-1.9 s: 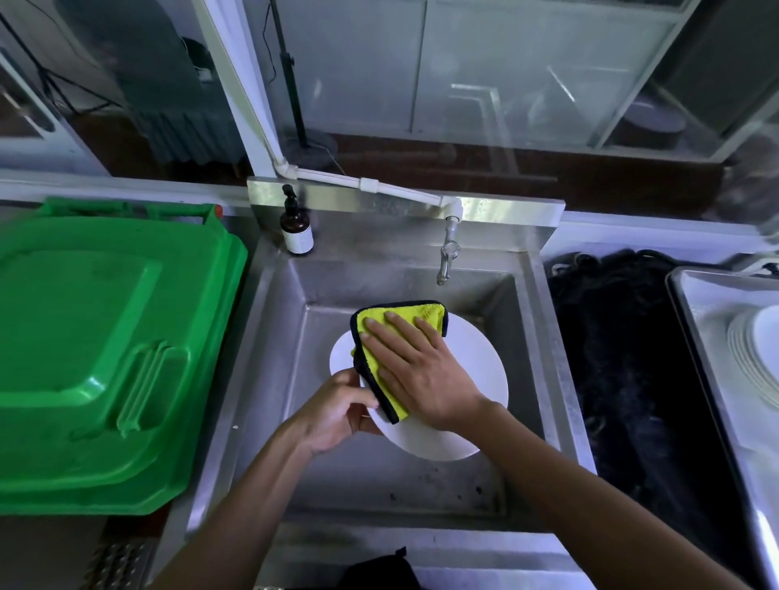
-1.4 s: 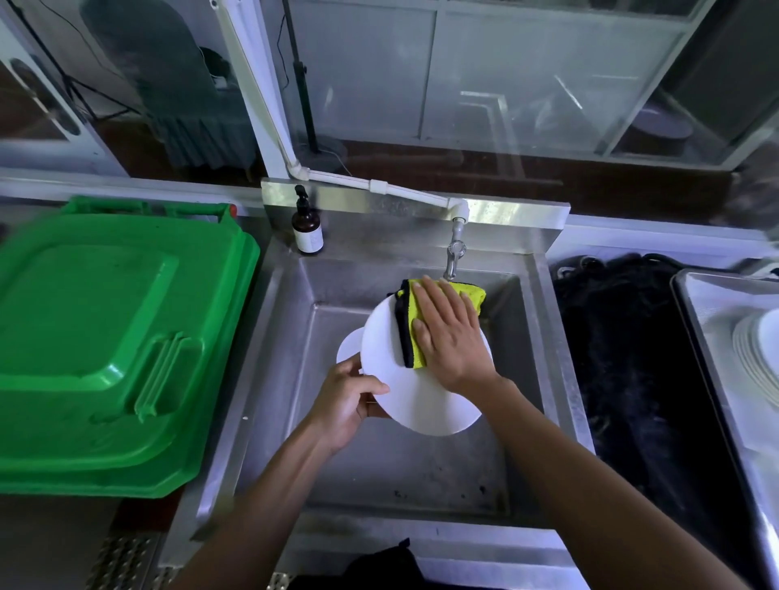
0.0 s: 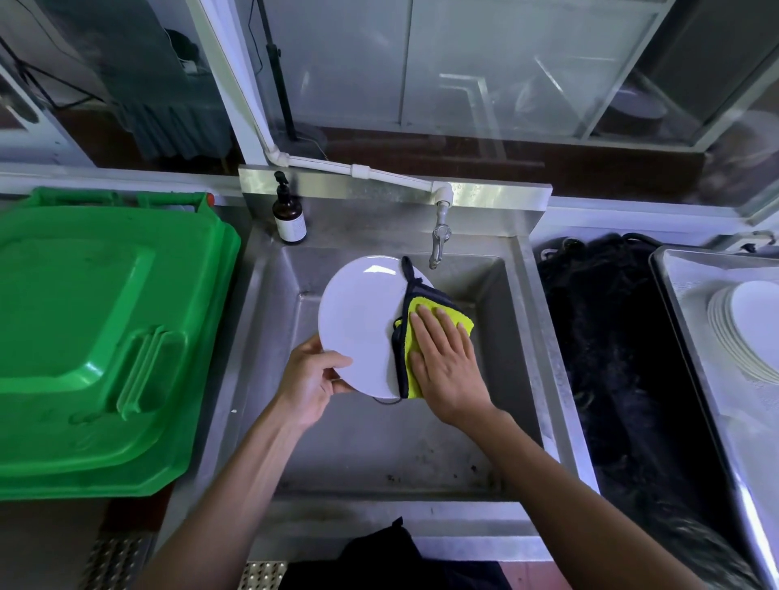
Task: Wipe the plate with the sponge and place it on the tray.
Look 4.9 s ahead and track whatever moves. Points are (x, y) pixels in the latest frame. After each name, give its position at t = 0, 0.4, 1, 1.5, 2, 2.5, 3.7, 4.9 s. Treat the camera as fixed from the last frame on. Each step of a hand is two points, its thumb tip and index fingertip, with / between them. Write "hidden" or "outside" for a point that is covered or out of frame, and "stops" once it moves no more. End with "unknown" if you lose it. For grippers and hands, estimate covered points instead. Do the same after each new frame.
yellow cloth with black trim: (428, 335) (415, 323) (388, 315) (420, 329) (441, 341) (486, 324) (529, 303) (488, 323)
white round plate: (380, 327) (403, 367) (406, 370) (394, 330) (406, 315) (441, 307) (479, 302) (458, 321)
left hand: (348, 364)/(358, 338) (358, 377)/(375, 358) (359, 383)/(375, 359) (370, 374)/(377, 344) (381, 362)/(383, 333) (401, 341)/(412, 321) (441, 287)/(449, 312) (446, 331)/(442, 316)
right hand: (417, 351)/(416, 314) (406, 337)/(396, 302) (378, 324)/(372, 289) (402, 342)/(414, 309) (436, 345)/(463, 314) (484, 309)/(496, 286) (533, 318)/(534, 291) (485, 323)/(476, 295)

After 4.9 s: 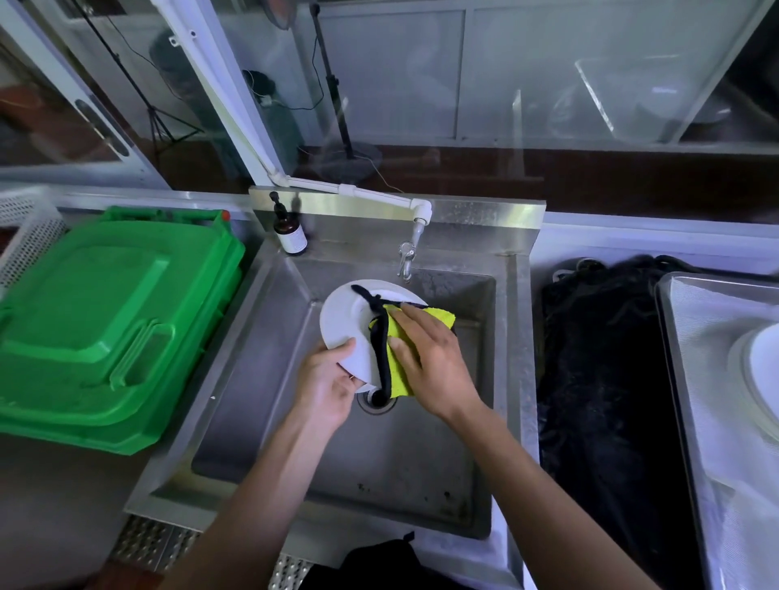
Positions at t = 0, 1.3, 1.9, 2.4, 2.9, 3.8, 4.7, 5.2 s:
yellow cloth with black trim: (402, 341) (426, 323) (363, 320) (326, 333) (356, 322) (322, 342) (335, 347) (324, 338)
white round plate: (375, 336) (387, 347) (359, 371) (324, 386) (307, 358) (282, 325) (253, 333) (261, 359)
left hand: (358, 344)/(362, 330) (365, 366)/(372, 344) (346, 378)/(357, 360) (322, 376)/(338, 363) (305, 379)/(319, 363) (284, 349)/(299, 328) (252, 353)/(262, 329) (272, 369)/(288, 352)
right hand: (394, 340)/(395, 311) (436, 310)/(438, 289) (355, 319)/(352, 296) (325, 331)/(317, 310) (367, 306)/(363, 291) (296, 351)/(322, 323) (338, 339)/(360, 316) (325, 329)/(338, 300)

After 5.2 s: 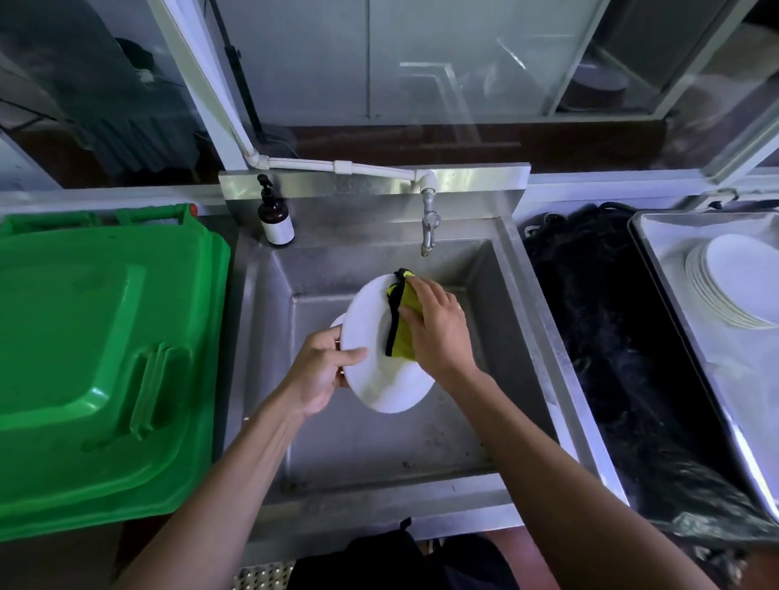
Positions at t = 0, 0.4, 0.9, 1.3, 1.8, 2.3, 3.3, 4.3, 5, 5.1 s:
yellow cloth with black trim: (404, 316) (469, 317) (646, 330) outside outside outside outside (475, 369) (394, 344) (389, 340)
white round plate: (389, 344) (433, 296) (552, 276) (701, 303) outside outside outside outside hidden hidden
left hand: (370, 358)/(375, 338) (412, 316)/(404, 319) (530, 299)/(581, 284) (674, 316)/(713, 320) (754, 390)/outside outside (774, 425)/(759, 415) (404, 382)/(407, 369) (341, 368)/(342, 357) (342, 366)/(340, 356)
right hand: (406, 306)/(409, 276) (466, 316)/(473, 282) (645, 323)/(657, 288) outside outside outside outside (476, 363)/(469, 331) (393, 342)/(384, 321) (389, 337)/(381, 317)

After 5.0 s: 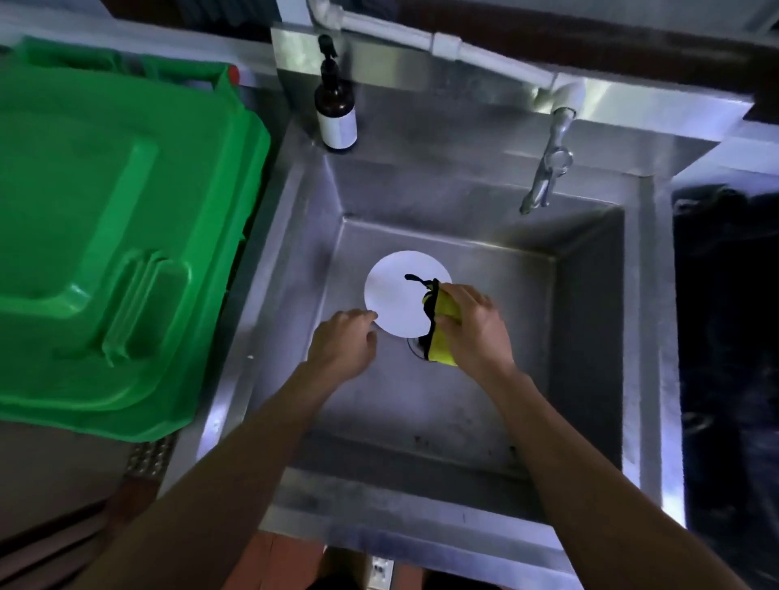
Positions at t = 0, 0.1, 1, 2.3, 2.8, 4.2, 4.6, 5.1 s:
yellow cloth with black trim: (443, 322) (439, 312) (439, 299) (444, 334) (438, 313) (464, 278) (521, 267) (503, 321)
white round plate: (408, 293) (408, 293) (408, 295) (390, 318) (415, 313) (491, 351) (478, 315) (468, 291)
left hand: (371, 328)/(376, 313) (374, 323)/(375, 309) (382, 312)/(371, 315) (375, 332)/(372, 315) (384, 336)/(394, 309) (417, 369)/(443, 333) (423, 354)/(444, 316) (432, 328)/(435, 297)
right hand: (444, 320)/(439, 288) (440, 309)/(438, 280) (439, 297)/(436, 273) (445, 334)/(440, 302) (437, 316)/(436, 273) (443, 306)/(433, 240) (504, 272)/(509, 218) (470, 342)/(479, 283)

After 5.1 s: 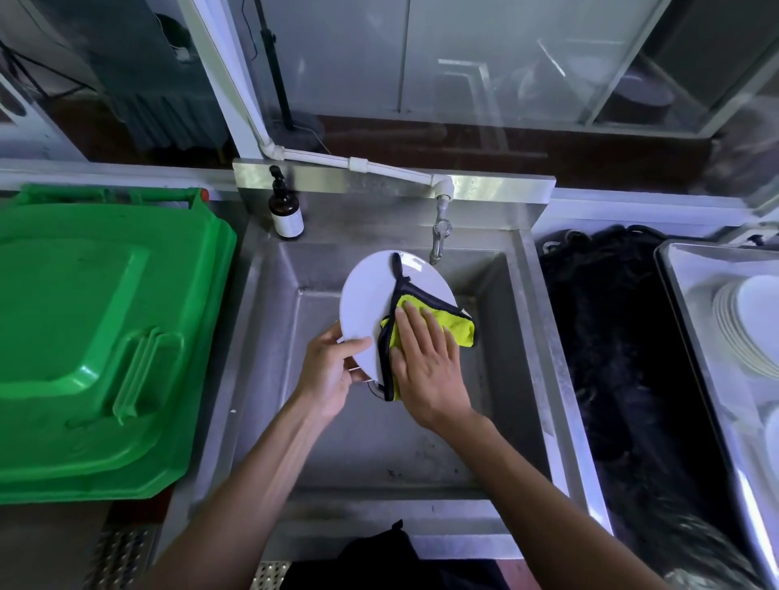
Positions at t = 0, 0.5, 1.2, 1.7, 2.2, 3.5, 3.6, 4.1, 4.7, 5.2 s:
yellow cloth with black trim: (420, 331) (398, 354) (386, 343) (343, 333) (383, 318) (398, 368) (406, 368) (441, 385) (491, 342) (500, 334)
white round plate: (397, 319) (365, 319) (350, 353) (360, 374) (351, 347) (352, 324) (356, 328) (386, 355) (430, 340) (438, 336)
left hand: (373, 343)/(374, 324) (339, 362)/(341, 331) (311, 378)/(323, 351) (312, 383)/(326, 358) (320, 379)/(329, 348) (306, 379)/(314, 345) (310, 374)/(318, 346) (329, 364)/(347, 347) (379, 355)/(394, 336) (404, 333)/(416, 341)
right hand: (400, 347)/(402, 310) (376, 375)/(381, 333) (370, 363)/(362, 325) (327, 355)/(314, 314) (368, 317)/(378, 285) (398, 349)/(415, 330) (406, 350)/(422, 333) (441, 366)/(453, 353) (495, 346)/(502, 328) (512, 348)/(501, 325)

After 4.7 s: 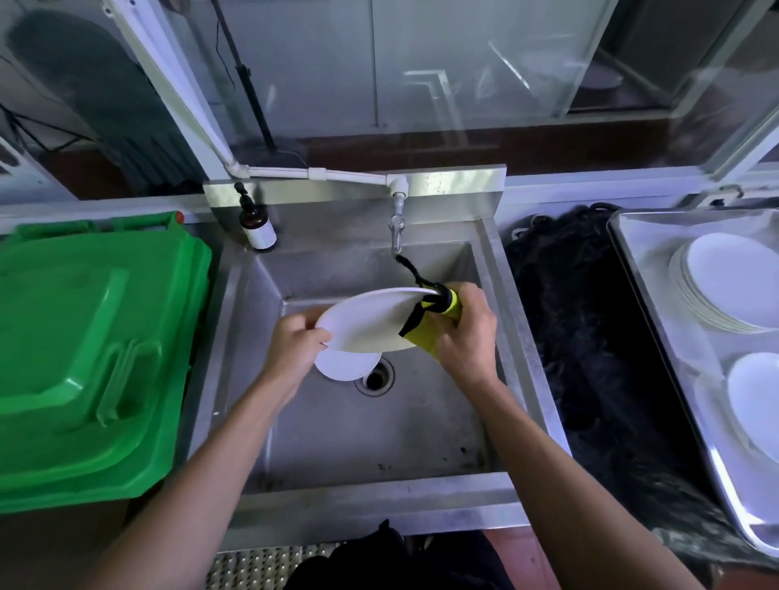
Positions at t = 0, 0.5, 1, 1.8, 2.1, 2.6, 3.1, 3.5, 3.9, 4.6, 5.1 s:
yellow cloth with black trim: (435, 316) (440, 307) (456, 324) (422, 319) (421, 325) (432, 315) (434, 300) (424, 312) (417, 322) (420, 303) (396, 314)
white round plate: (377, 320) (385, 316) (388, 306) (388, 314) (388, 309) (393, 315) (419, 336) (440, 358) (446, 362) (413, 332) (367, 306)
left hand: (332, 339)/(344, 319) (353, 316)/(369, 324) (361, 311)/(360, 304) (376, 324)/(379, 314) (379, 323)/(384, 312) (387, 337)/(391, 316) (405, 363)/(405, 339) (419, 368)/(421, 351) (425, 364)/(430, 351) (404, 356)/(401, 338) (357, 332)/(359, 314)
right hand: (440, 320)/(442, 302) (453, 319)/(439, 298) (472, 323)/(446, 301) (412, 317)/(403, 294) (411, 329)/(401, 306) (441, 304)/(438, 278) (443, 278)/(432, 261) (419, 301)/(398, 285) (413, 320)/(387, 304) (429, 286)/(422, 265) (379, 320)/(380, 293)

